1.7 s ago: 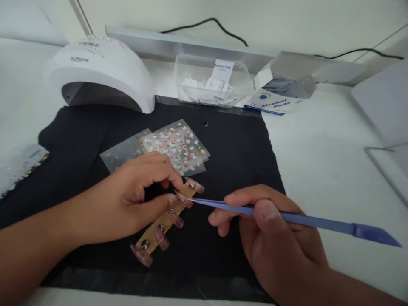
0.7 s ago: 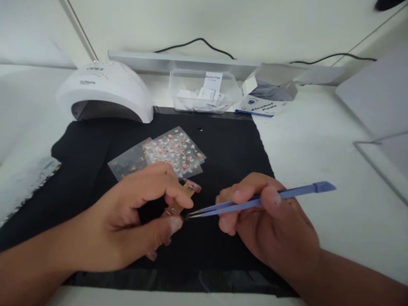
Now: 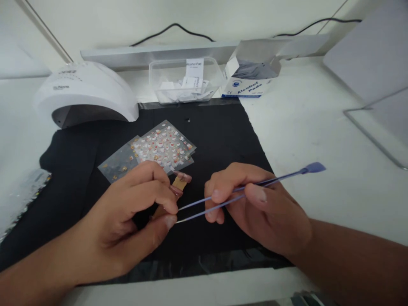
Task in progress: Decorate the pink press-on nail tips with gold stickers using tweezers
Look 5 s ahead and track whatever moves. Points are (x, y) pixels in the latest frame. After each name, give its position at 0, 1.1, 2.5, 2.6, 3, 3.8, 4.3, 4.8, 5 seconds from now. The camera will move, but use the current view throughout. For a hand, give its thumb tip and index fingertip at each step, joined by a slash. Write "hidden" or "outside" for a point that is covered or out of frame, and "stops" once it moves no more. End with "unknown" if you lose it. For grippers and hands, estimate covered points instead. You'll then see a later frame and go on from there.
purple tweezers: (252, 190) (279, 182) (276, 180) (277, 179) (299, 179) (278, 168) (231, 156) (225, 155) (223, 153)
wooden nail tip holder strip: (166, 207) (166, 207) (166, 207) (166, 207) (164, 210) (171, 203) (175, 202) stops
pink press-on nail tip on metal stand: hidden (166, 244) (166, 244) (166, 244) (157, 228) (153, 213) (155, 217) hidden hidden
left hand: (168, 212)/(173, 225) (151, 229)/(175, 210) (157, 216)/(160, 197) (129, 210)/(139, 188) (146, 243)/(138, 199) (129, 213)/(147, 180) (156, 229)/(177, 186) (166, 226)/(185, 205) (166, 229)/(182, 212)
right hand: (246, 183)/(219, 203) (298, 157)/(255, 184) (287, 150)/(254, 180) (283, 148)/(252, 180) (286, 153)/(252, 182) (249, 151)/(238, 176) (213, 145)/(212, 164) (207, 143)/(207, 161) (206, 145)/(208, 161)

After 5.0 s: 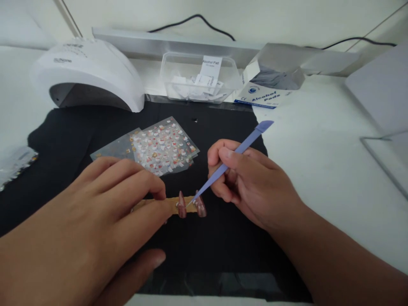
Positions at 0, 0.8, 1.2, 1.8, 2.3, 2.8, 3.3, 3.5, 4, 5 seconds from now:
purple tweezers: (231, 162) (228, 161) (228, 161) (227, 161) (227, 161) (229, 161) (252, 150) (257, 151) (263, 153) (172, 155)
pink press-on nail tip on metal stand: hidden hidden hidden hidden hidden hidden hidden (145, 222) (145, 222) (147, 208)
left hand: (153, 236)/(174, 219) (154, 232)/(190, 206) (157, 232)/(191, 208) (156, 226)/(189, 209) (161, 227)/(192, 209) (159, 230)/(194, 209) (164, 230)/(201, 208) (162, 224)/(184, 191) (126, 198)/(137, 198) (141, 212)/(143, 207)
right hand: (213, 148)/(212, 168) (212, 146)/(211, 166) (211, 148)/(212, 167) (211, 147)/(211, 166) (211, 149)/(212, 168) (212, 149)/(213, 167) (244, 127)/(242, 146) (251, 121)/(248, 143) (264, 119)/(255, 153) (162, 141)/(160, 172)

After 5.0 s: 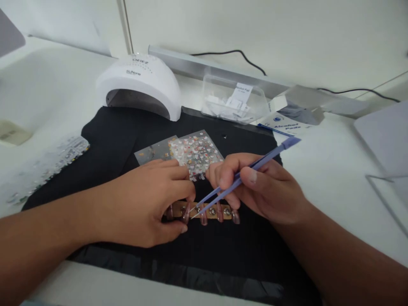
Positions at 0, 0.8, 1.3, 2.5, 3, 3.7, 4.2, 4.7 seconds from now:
purple tweezers: (245, 177) (233, 167) (243, 165) (244, 169) (242, 170) stops
pink press-on nail tip on metal stand: (186, 213) (191, 217) (195, 219) (196, 223) (196, 224) stops
left hand: (180, 217)/(183, 212) (173, 200)/(172, 206) (168, 206)/(171, 208) (165, 202)/(176, 215) (166, 204)/(178, 217) (163, 204)/(177, 218) (164, 206)/(176, 220) (165, 207)/(179, 219)
right hand: (242, 166)/(224, 187) (233, 164)/(219, 185) (243, 165)/(229, 183) (251, 163)/(238, 187) (248, 165)/(236, 189) (247, 167)/(237, 191) (247, 165)/(236, 190) (248, 164)/(238, 195)

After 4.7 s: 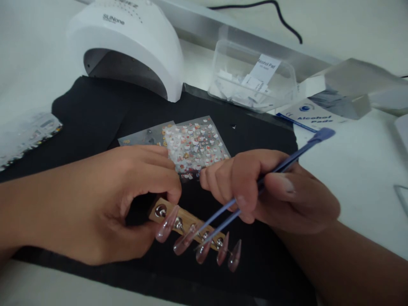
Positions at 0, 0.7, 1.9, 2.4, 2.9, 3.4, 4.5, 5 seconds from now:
purple tweezers: (262, 184) (264, 182) (268, 163) (278, 156) (279, 154) hidden hidden hidden
pink press-on nail tip on metal stand: (184, 241) (183, 242) (169, 219) (169, 219) (170, 223) (170, 206) hidden hidden
left hand: (149, 210)/(162, 231) (146, 212)/(159, 234) (157, 211)/(171, 204) (164, 210)/(166, 229) (169, 209)/(169, 222) (170, 190)/(174, 217) unknown
right hand: (275, 173)/(250, 216) (269, 175)/(247, 214) (288, 132)/(265, 172) (302, 129)/(270, 159) (291, 124)/(271, 154) unknown

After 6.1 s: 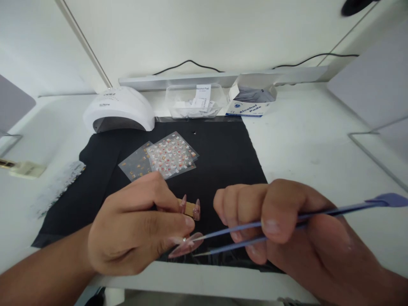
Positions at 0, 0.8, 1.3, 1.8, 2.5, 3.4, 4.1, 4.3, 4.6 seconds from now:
left hand: (186, 230)/(197, 231) (184, 230)/(195, 231) (185, 233)/(194, 231) (184, 233)/(192, 230) (188, 238)/(193, 236) (186, 234)/(198, 235) (192, 236)/(197, 234) stops

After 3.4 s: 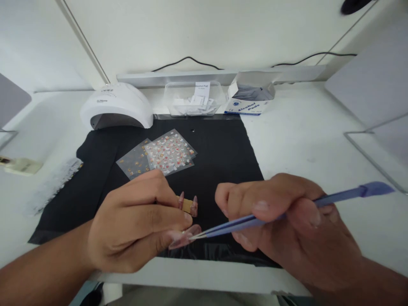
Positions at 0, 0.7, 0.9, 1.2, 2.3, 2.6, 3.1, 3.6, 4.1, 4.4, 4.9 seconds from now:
purple tweezers: hidden (297, 209) (295, 210) (291, 211) hidden hidden (277, 193) (280, 195) (281, 196) (281, 195) (284, 195)
pink press-on nail tip on metal stand: (186, 237) (185, 234) (186, 234) (185, 234) (182, 221) (183, 216) (183, 213) (180, 213) (184, 221) (187, 217) (184, 221)
small nail sticker: hidden hidden hidden hidden (187, 238) (187, 252) (200, 225) stops
left hand: (184, 228)/(195, 229) (189, 230)/(194, 229) (189, 231)/(194, 229) (188, 231)/(196, 230) (184, 224)/(195, 233) (184, 218)/(196, 228) (181, 211)/(193, 228) (180, 215)/(193, 231) (183, 217)/(180, 245) (183, 217)/(187, 223) (180, 218)/(177, 222)

